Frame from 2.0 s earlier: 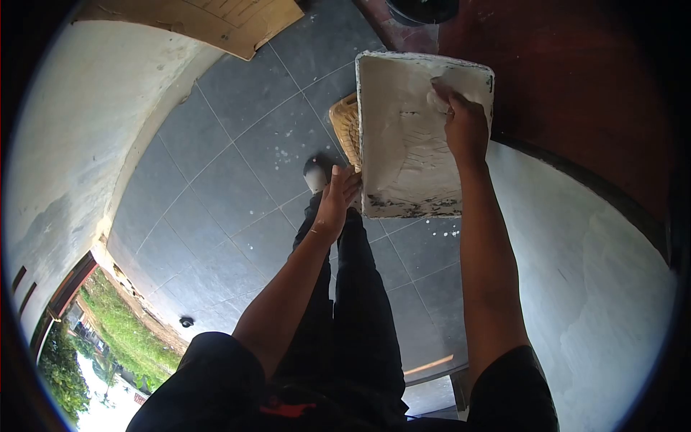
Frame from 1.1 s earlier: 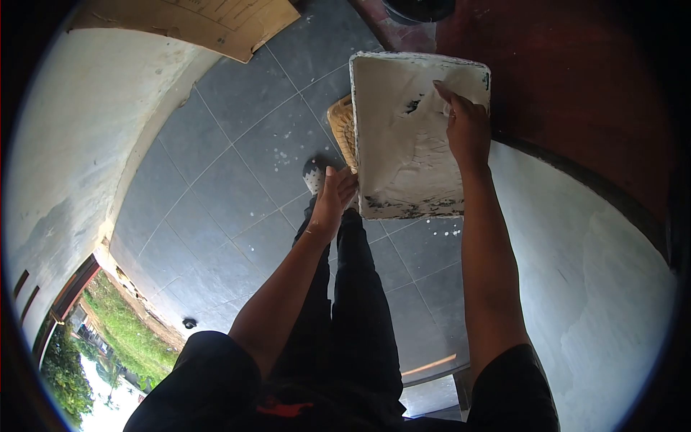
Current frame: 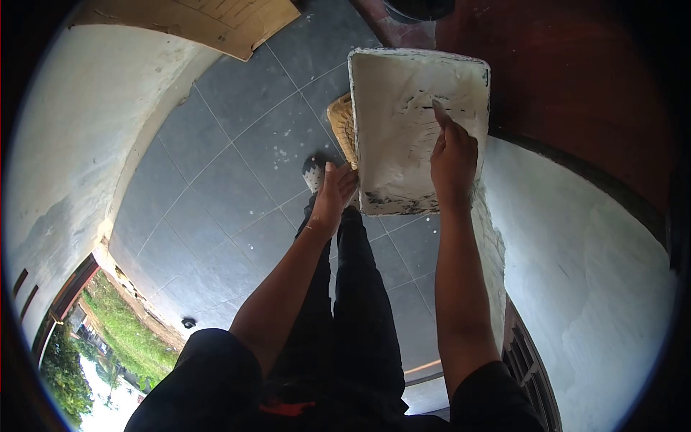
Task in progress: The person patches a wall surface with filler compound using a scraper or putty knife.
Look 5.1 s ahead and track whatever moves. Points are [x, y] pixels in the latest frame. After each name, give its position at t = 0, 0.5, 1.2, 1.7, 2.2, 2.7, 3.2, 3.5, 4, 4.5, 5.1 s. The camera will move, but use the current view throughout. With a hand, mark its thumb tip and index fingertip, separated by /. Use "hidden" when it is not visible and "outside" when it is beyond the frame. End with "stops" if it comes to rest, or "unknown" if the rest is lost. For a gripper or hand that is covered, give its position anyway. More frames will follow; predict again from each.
red plastic putty scraper: [441, 113] [456, 139] [418, 172] [484, 134] [466, 139] [470, 117] [459, 114] [435, 128] [453, 162] [401, 170] [348, 181]
right hand: [436, 138]/[434, 118] [450, 162]/[453, 144] [425, 194]/[431, 176] [476, 145]/[480, 136] [468, 149]/[469, 143] [468, 134]/[470, 127] [459, 133]/[461, 122] [446, 149]/[449, 134] [442, 180]/[449, 163] [394, 195]/[408, 172] [333, 207]/[350, 186]

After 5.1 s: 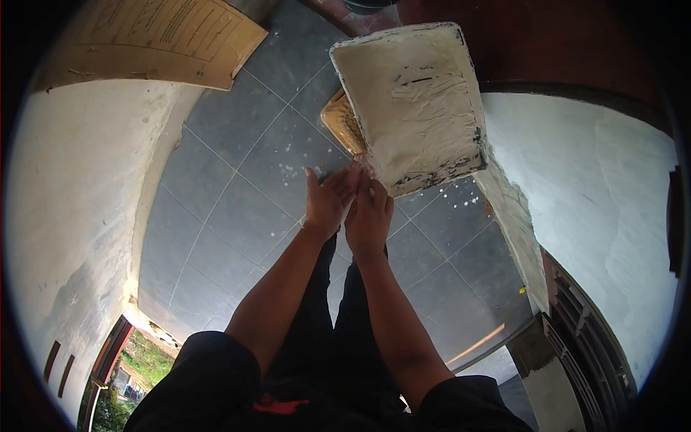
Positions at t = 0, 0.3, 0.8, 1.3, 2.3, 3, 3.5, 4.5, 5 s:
red plastic putty scraper: [363, 168] [414, 181] [399, 168] [393, 142] [535, 234] hidden hidden hidden hidden
left hand: [306, 167]/[349, 170] [303, 169]/[343, 173] [326, 160]/[360, 166] [326, 155]/[362, 162] [315, 213]/[372, 201] unknown
right hand: [355, 198]/[366, 172] [404, 202]/[412, 188] [412, 177]/[415, 173] [408, 146]/[409, 148] [540, 262]/[540, 221] unknown

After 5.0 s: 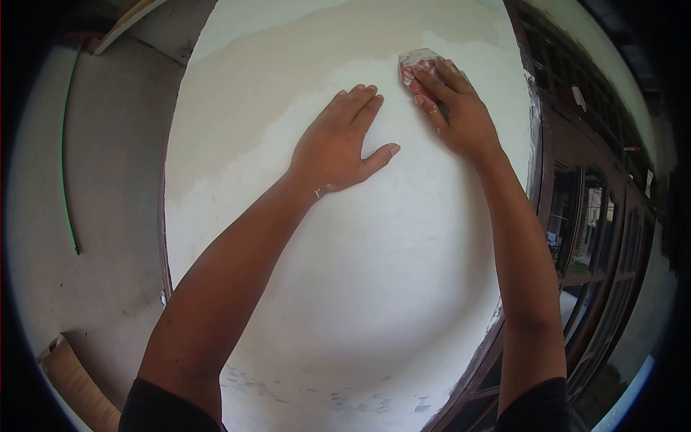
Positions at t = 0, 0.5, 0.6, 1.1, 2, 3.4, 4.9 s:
red plastic putty scraper: [419, 72] [425, 67] [420, 52] [414, 50] [410, 57] [420, 66] [415, 47]
right hand: [418, 95]/[420, 67] [422, 85]/[425, 60] [417, 72]/[421, 47] [409, 71]/[414, 46] [408, 79]/[409, 53] [420, 86]/[422, 62] [415, 62]/[423, 40]

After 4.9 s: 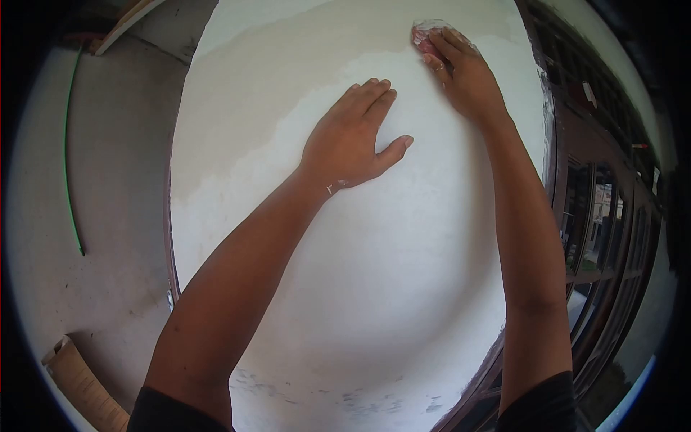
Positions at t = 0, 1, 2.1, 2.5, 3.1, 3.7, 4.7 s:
red plastic putty scraper: [430, 40] [492, 50] [512, 69] [361, 368] outside outside outside
left hand: [404, 138]/[390, 92] [403, 136]/[388, 93] [401, 138]/[387, 93] [273, 372]/[273, 331] outside outside unknown
right hand: [430, 55]/[437, 33] [499, 40]/[500, 54] [522, 75]/[517, 79] [375, 373]/[371, 350] outside outside outside

